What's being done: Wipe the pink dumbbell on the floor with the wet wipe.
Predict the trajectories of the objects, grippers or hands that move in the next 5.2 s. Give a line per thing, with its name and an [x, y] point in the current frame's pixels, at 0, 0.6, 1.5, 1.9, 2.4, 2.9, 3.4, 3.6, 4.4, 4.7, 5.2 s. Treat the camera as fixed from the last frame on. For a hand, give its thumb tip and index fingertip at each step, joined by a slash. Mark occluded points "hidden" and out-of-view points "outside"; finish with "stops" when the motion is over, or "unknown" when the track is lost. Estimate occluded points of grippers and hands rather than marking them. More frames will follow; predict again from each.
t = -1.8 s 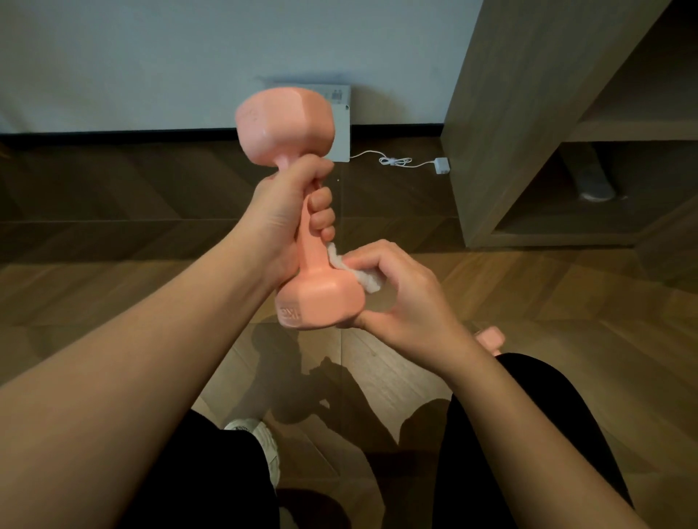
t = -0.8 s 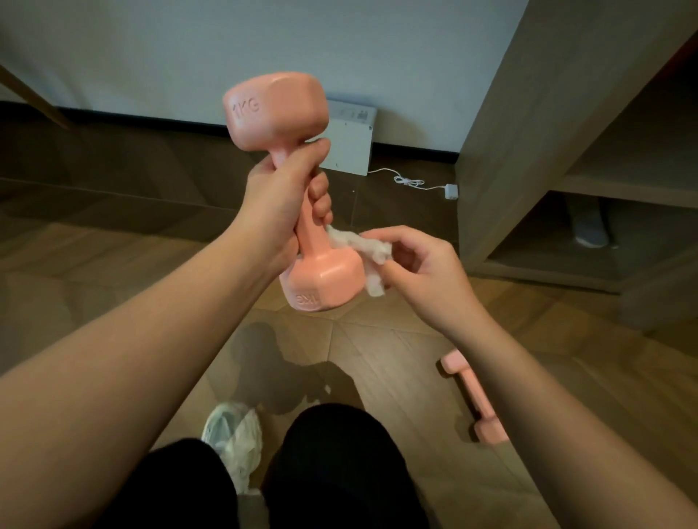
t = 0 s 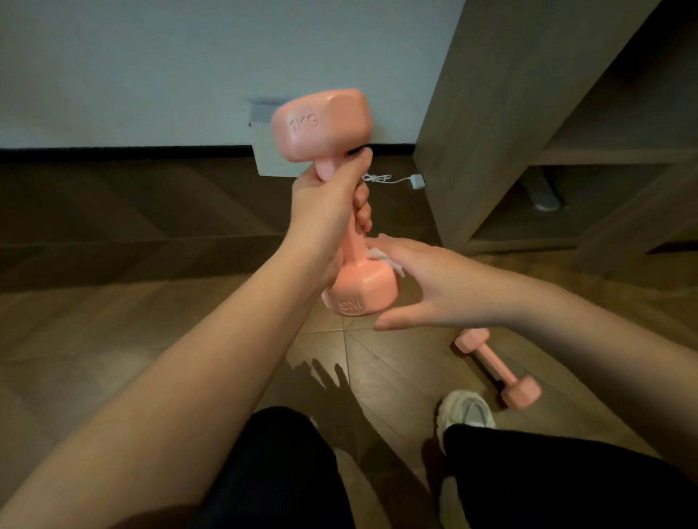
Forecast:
pink dumbbell: [342, 207] [393, 204] [347, 254] [348, 240] [344, 245] [325, 251] [332, 254] [335, 257] [341, 243] [334, 244] [328, 250]
white wet wipe: [385, 260] [432, 240] [377, 274] [401, 274] [384, 280] [367, 283] [373, 287] [369, 285] [378, 268] [371, 271] [359, 279]
left hand: [368, 156]/[362, 176] [404, 172]/[407, 173] [359, 205]/[358, 218] [359, 191]/[359, 206] [360, 200]/[355, 224] [337, 203]/[336, 217] [346, 207]/[343, 219] [349, 211]/[348, 223] [353, 191]/[348, 216] [350, 196]/[347, 221] [339, 200]/[338, 212]
right hand: [367, 319]/[347, 254] [414, 296]/[403, 251] [371, 339]/[367, 285] [392, 330]/[380, 276] [387, 319]/[385, 289] [363, 329]/[363, 291] [373, 331]/[369, 294] [370, 338]/[360, 295] [369, 344]/[375, 285] [367, 330]/[363, 281] [375, 320]/[362, 285]

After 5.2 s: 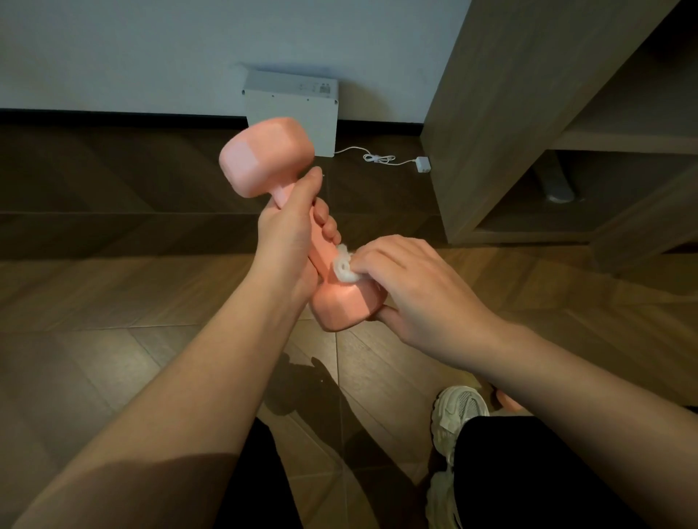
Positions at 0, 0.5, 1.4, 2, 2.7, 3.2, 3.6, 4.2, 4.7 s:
pink dumbbell: [311, 231] [317, 231] [328, 240] [310, 236] [305, 239] [316, 272] [327, 272] [304, 263] [310, 244]
white wet wipe: [346, 267] [380, 267] [368, 266] [356, 268] [354, 268] [393, 234] [401, 237] [395, 227] [366, 270]
left hand: [325, 173]/[325, 188] [335, 176]/[328, 196] [335, 192]/[329, 191] [321, 176]/[318, 188] [320, 185]/[318, 194] [354, 215]/[345, 215] [369, 234]/[364, 225] [333, 223]/[331, 215] [334, 186]/[329, 191]
right hand: [361, 315]/[348, 274] [374, 309]/[357, 256] [357, 323]/[353, 258] [360, 316]/[345, 265] [359, 271]/[347, 266] [400, 224]/[400, 213] [408, 228]/[415, 221] [454, 196]/[433, 189] [376, 245]/[355, 257]

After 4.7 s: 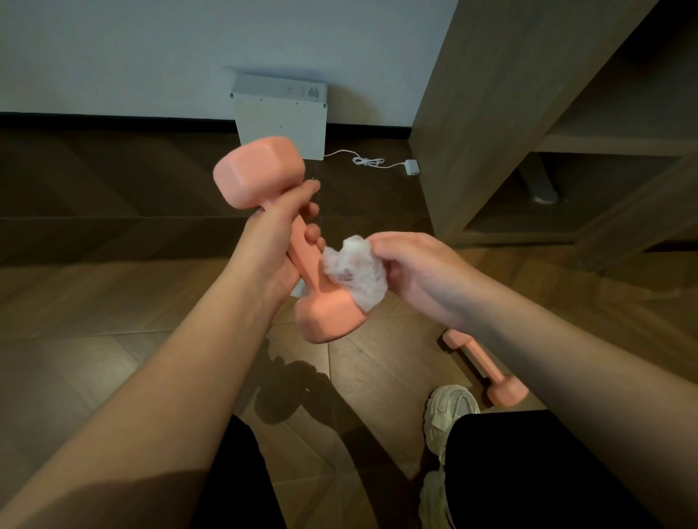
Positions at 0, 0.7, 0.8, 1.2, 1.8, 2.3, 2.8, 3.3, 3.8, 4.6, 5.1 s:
pink dumbbell: [300, 245] [338, 252] [342, 254] [362, 252] [393, 205] [371, 197] [402, 221] [404, 218] [410, 229] [439, 220] [415, 217]
white wet wipe: [356, 270] [348, 296] [346, 296] [354, 279] [361, 213] [363, 226] [376, 231] [409, 196] [406, 216] [452, 206] [410, 197]
left hand: [323, 187]/[317, 192] [363, 201]/[370, 207] [367, 202]/[376, 216] [360, 220]/[366, 236] [347, 228]/[365, 246] [330, 217]/[338, 224] [367, 242]/[326, 220] [353, 229]/[369, 254] [357, 237]/[375, 259] [411, 285]/[363, 209] [356, 239]/[380, 239]
right hand: [365, 245]/[344, 257] [325, 297]/[329, 291] [328, 293]/[328, 286] [341, 273]/[341, 261] [361, 218]/[371, 197] [367, 225]/[358, 208] [359, 235]/[372, 231] [415, 176]/[414, 180] [414, 174]/[404, 183] [441, 162]/[451, 186] [401, 166]/[411, 173]

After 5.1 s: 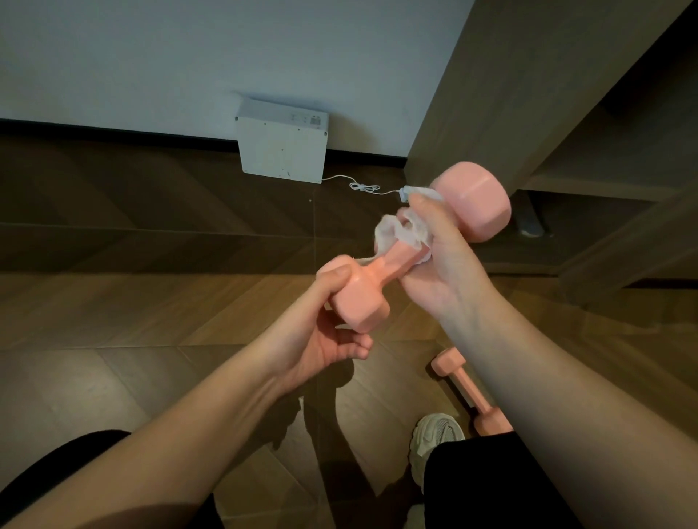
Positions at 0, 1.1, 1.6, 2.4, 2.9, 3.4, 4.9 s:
pink dumbbell: [409, 249] [432, 257] [432, 254] [425, 237] [411, 216] [442, 250] [423, 246]
white wet wipe: [405, 229] [448, 239] [448, 239] [432, 215] [426, 189] [455, 234] [427, 237]
left hand: [353, 268]/[375, 269] [393, 332]/[384, 253] [391, 283]/[366, 246] [384, 270]/[359, 239] [358, 242]/[352, 237] [404, 308]/[375, 235] [387, 294]/[357, 222]
right hand: [397, 200]/[407, 206] [447, 205]/[441, 226] [445, 205]/[448, 229] [426, 182]/[415, 198] [434, 194]/[428, 192] [446, 193]/[440, 207] [405, 214]/[408, 217]

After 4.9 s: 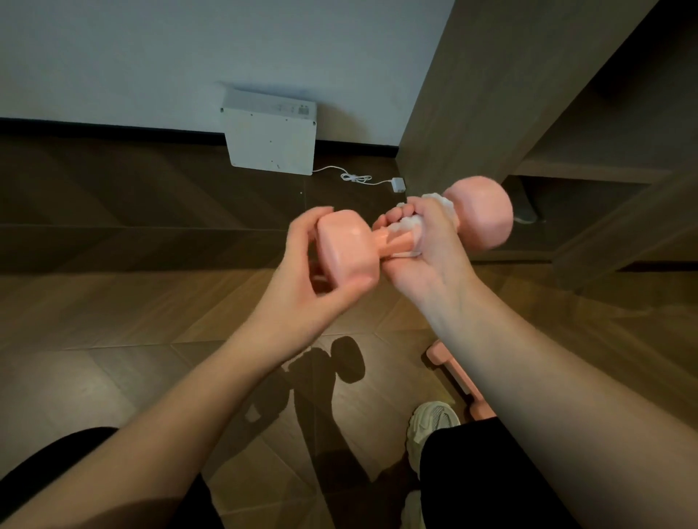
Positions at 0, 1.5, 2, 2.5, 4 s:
pink dumbbell: [412, 233] [420, 217] [425, 222] [407, 232] [368, 218]
white wet wipe: [417, 224] [433, 203] [437, 208] [420, 219] [390, 196]
left hand: [376, 283]/[343, 210] [376, 279]/[332, 205] [385, 290]/[347, 202] [363, 253]/[338, 223] [329, 246]/[311, 222]
right hand: [393, 201]/[397, 204] [416, 165]/[430, 176] [423, 171]/[440, 187] [400, 181]/[408, 183] [391, 216]/[389, 214]

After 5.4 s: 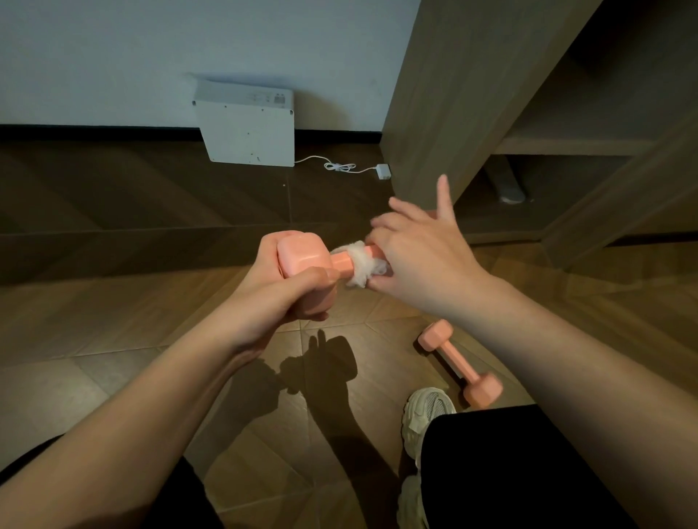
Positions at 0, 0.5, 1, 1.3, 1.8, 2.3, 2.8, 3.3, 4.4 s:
pink dumbbell: [365, 262] [378, 275] [385, 298] [376, 313] [368, 225] [366, 187] [376, 193] [377, 186] [345, 167]
white wet wipe: [363, 264] [361, 282] [350, 311] [360, 321] [361, 198] [385, 157] [388, 162] [386, 159] [326, 194]
left hand: [339, 278]/[311, 232] [343, 296]/[322, 239] [336, 268]/[345, 289] [306, 243]/[312, 254] [317, 249]/[357, 275] [309, 219]/[291, 199] [307, 214]/[320, 214] [321, 226]/[311, 194] [296, 215]/[305, 206]
right hand: [356, 279]/[357, 234] [353, 294]/[353, 281] [333, 311]/[329, 289] [328, 295]/[332, 293] [348, 182]/[354, 161] [376, 128]/[367, 127] [380, 136]/[375, 128] [376, 140]/[371, 136] [323, 187]/[332, 187]

